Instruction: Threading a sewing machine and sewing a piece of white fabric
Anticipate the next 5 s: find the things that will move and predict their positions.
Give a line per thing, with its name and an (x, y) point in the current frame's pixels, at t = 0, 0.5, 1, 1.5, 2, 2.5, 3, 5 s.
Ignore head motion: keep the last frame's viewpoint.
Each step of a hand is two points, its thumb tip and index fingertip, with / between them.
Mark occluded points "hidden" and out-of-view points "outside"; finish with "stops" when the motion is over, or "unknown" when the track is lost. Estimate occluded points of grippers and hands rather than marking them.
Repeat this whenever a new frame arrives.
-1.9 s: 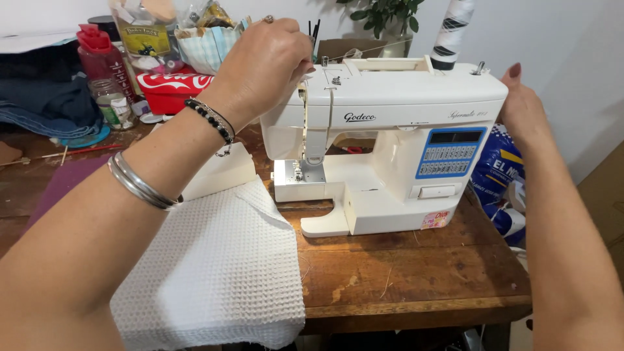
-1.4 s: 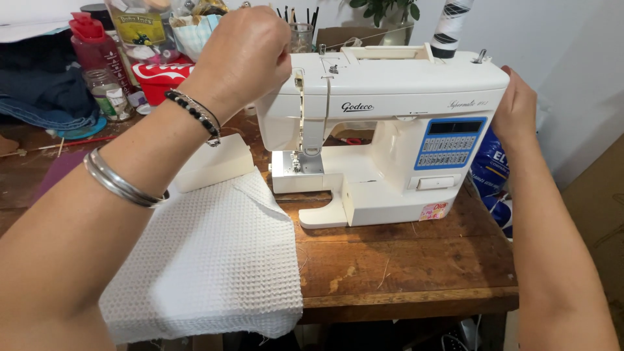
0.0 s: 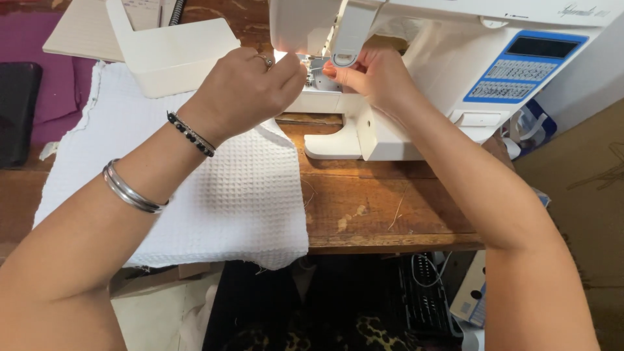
white sewing thread: (312, 64) (310, 61) (321, 96) (338, 76) (336, 70) (288, 61) (303, 79) (306, 68)
left hand: (272, 60)/(283, 78) (276, 63)/(289, 68) (311, 100)/(320, 96) (297, 67)/(272, 74) (305, 55)/(297, 54) (286, 64)/(270, 68) (308, 89)/(295, 94) (301, 66)/(286, 89)
right hand: (325, 73)/(329, 77) (319, 62)/(328, 71) (323, 100)/(334, 105) (388, 82)/(392, 90) (382, 90)/(385, 97) (323, 81)/(324, 72) (325, 63)/(324, 81) unknown

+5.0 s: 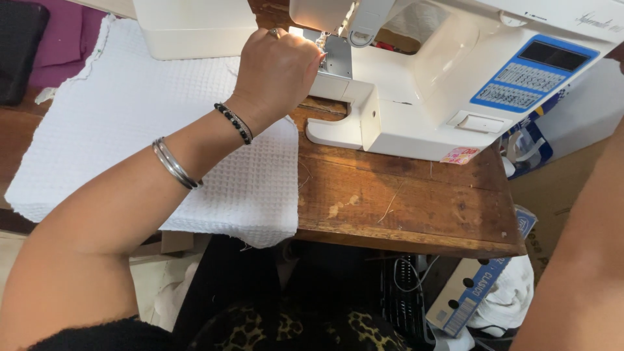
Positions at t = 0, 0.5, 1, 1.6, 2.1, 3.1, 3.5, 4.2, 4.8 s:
left hand: (318, 52)/(300, 73) (318, 56)/(302, 77) (317, 52)/(301, 78) (311, 57)/(308, 79) (318, 54)/(308, 79) (318, 54)/(307, 79) (316, 52)/(305, 77) (329, 66)/(315, 60) (326, 67)/(313, 40)

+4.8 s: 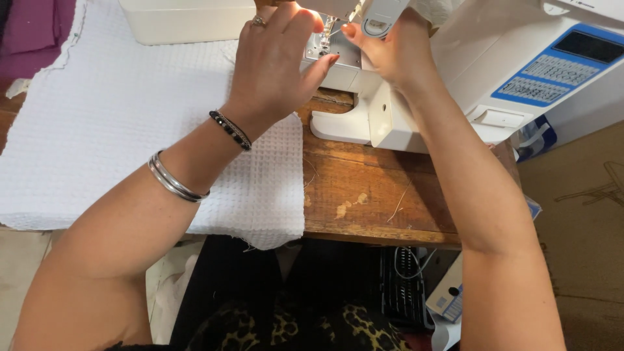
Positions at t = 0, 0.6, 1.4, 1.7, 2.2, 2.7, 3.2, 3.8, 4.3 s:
white sewing thread: (334, 32) (343, 37) (334, 29) (324, 42) (325, 37) (321, 37) (329, 31) (340, 66) (326, 67)
left hand: (332, 57)/(318, 27) (329, 63)/(318, 33) (320, 31)/(318, 43) (315, 36)/(313, 44) (313, 38)/(313, 53) (310, 32)/(307, 44) (315, 32)/(309, 43) (329, 61)/(330, 71) (326, 81)/(336, 88)
right hand: (343, 26)/(351, 21) (379, 22)/(371, 9) (349, 26)/(357, 18) (333, 43)/(336, 41) (340, 33)/(341, 39) (337, 32)/(335, 31) (355, 25)/(339, 28) (346, 71)/(341, 71) (397, 6)/(396, 5)

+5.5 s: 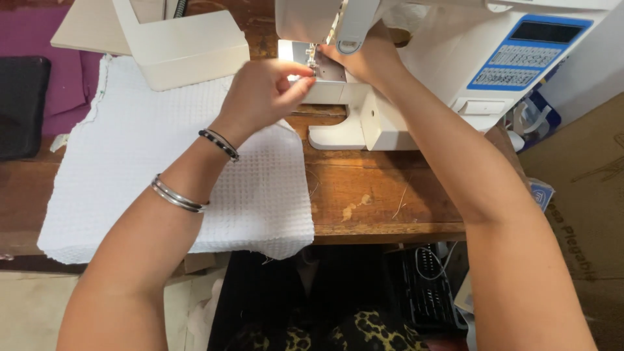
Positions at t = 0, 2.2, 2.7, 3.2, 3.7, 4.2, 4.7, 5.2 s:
white sewing thread: (317, 64) (290, 62) (292, 69) (306, 70) (331, 62) (335, 86) (341, 81) (330, 106)
left hand: (315, 88)/(312, 71) (275, 48)/(267, 60) (286, 82)/(258, 81) (303, 119)/(284, 107) (315, 111)/(320, 85) (286, 71)/(302, 85) (332, 72)/(317, 84) (310, 113)/(318, 74)

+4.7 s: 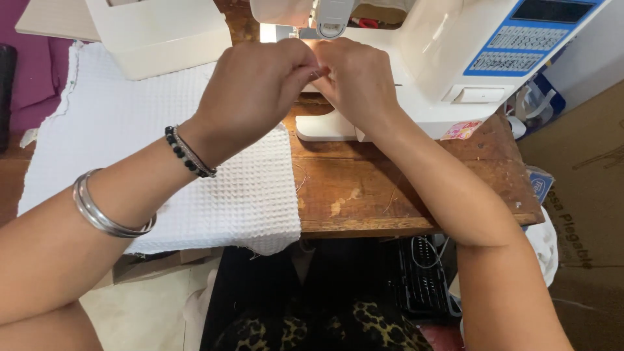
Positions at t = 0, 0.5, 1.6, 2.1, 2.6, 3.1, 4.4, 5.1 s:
white waffle fabric: (166, 156) (166, 156) (166, 156) (166, 156) (166, 156) (166, 156) (136, 189) (194, 222)
white plastic sewing machine extension tray: (164, 36) (164, 36) (170, 35) (293, 96) (323, 95) (309, 100) (306, 127) (306, 127)
white sewing thread: (324, 72) (312, 100) (335, 28) hidden hidden hidden hidden hidden
left hand: (311, 63)/(296, 76) (293, 107)/(301, 63) (187, 74)/(146, 14) (277, 144)/(286, 65) (311, 131)/(299, 68) (284, 30)/(294, 17) (135, 57)/(114, 62) (194, 181)/(175, 158)
right hand: (313, 72)/(325, 63) (323, 81)/(316, 86) (381, 53)/(363, 35) (398, 63)/(380, 38) (337, 144)/(347, 70) (330, 149)/(343, 68) (329, 123)/(335, 83) (240, 124)/(242, 113)

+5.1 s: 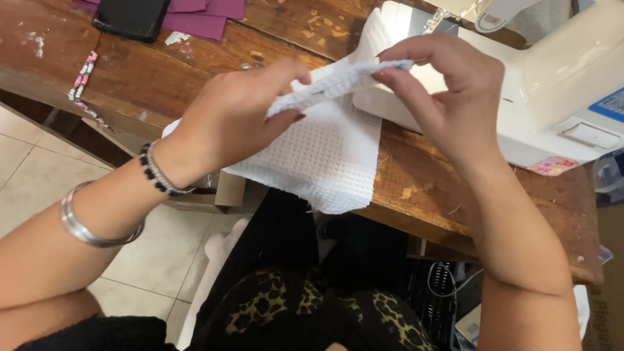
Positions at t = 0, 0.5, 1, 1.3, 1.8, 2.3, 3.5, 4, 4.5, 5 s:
white waffle fabric: (312, 141) (306, 113) (458, 229) (413, 202) (397, 208) (390, 204) (398, 209) (397, 205) (397, 205) (395, 194)
left hand: (300, 115)/(301, 87) (135, 78)/(141, 74) (372, 111)/(357, 96) (370, 148)/(366, 143) (357, 149)/(356, 136) (336, 134)/(344, 136) (340, 145)/(328, 136) (342, 139)/(342, 132) (334, 139)/(334, 143) (331, 126)/(326, 131)
right hand: (373, 74)/(379, 65) (623, 63)/(592, 57) unknown

